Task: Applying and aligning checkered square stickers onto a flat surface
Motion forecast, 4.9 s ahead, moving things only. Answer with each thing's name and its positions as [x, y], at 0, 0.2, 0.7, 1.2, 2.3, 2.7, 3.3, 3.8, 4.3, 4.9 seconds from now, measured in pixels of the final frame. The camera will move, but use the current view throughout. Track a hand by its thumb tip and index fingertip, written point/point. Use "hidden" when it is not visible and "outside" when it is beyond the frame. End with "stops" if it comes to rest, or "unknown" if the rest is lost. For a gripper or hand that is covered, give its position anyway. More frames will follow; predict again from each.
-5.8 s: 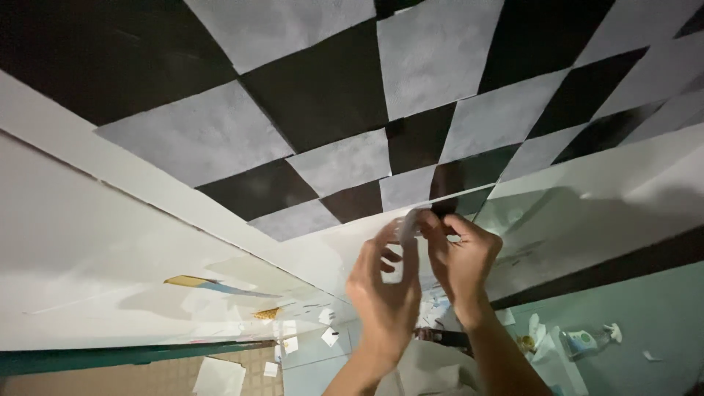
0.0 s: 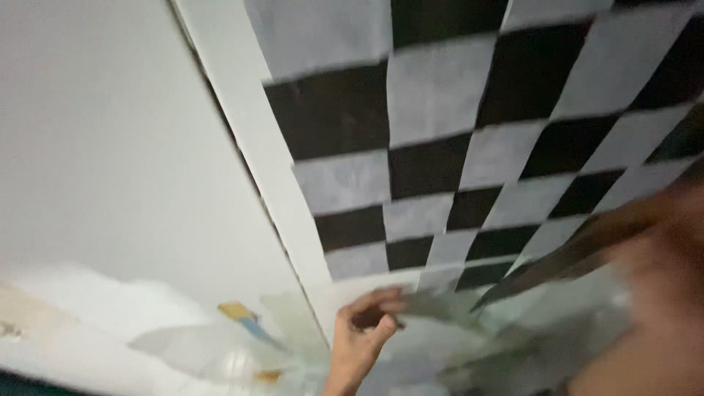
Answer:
black square sticker: [539, 272] [426, 311] [412, 309] [402, 307] [400, 303] [401, 306] [399, 304] [398, 303] [396, 297] [396, 297]
left hand: [393, 317]/[400, 298] [420, 355]/[409, 296] [409, 309]/[407, 310] [400, 301]/[398, 308] [393, 297]/[394, 309] [391, 302]/[389, 303] [392, 298]/[391, 319] [388, 293]/[390, 316] [391, 292]/[388, 307] [396, 298]/[387, 303]
right hand: [578, 278]/[600, 249] [457, 306]/[472, 281] [421, 306]/[444, 288] [417, 302]/[431, 287] [416, 291]/[431, 297] [416, 293]/[432, 298] [415, 289]/[431, 294] [415, 289]/[431, 301] [414, 298]/[432, 309] [409, 305]/[429, 312]

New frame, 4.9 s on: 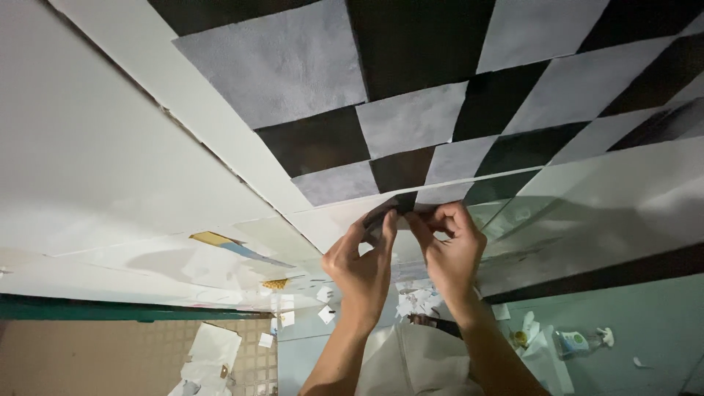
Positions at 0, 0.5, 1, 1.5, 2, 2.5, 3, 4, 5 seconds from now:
left hand: [391, 211]/[380, 216] [376, 214]/[364, 223] [358, 215]/[350, 229] [361, 218]/[347, 209] [367, 218]/[345, 210] [365, 240]/[355, 228] [385, 242]/[398, 219] [389, 221]/[400, 236] [383, 234]/[381, 236]
right hand: [408, 215]/[430, 223] [414, 216]/[431, 222] [396, 226]/[400, 219] [412, 222]/[411, 214] [417, 221]/[416, 215] [410, 228]/[409, 224] [433, 229]/[429, 226] [421, 230]/[413, 234] [411, 220]/[409, 215]

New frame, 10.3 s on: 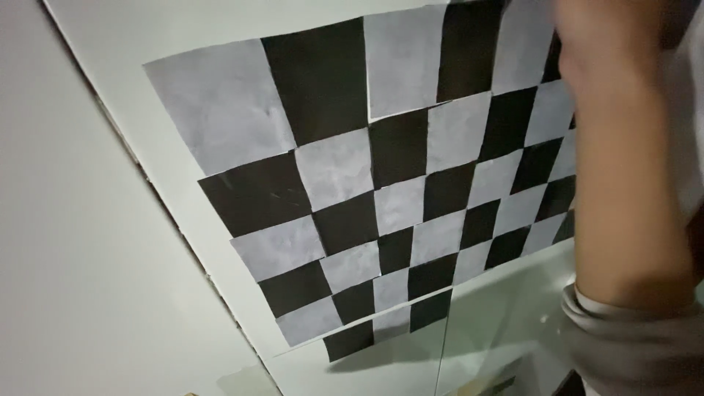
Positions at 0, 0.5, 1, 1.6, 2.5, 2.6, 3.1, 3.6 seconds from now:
gray square sticker: hidden hidden [494, 149] [330, 371] [305, 370] [304, 370] [305, 367] [309, 366]

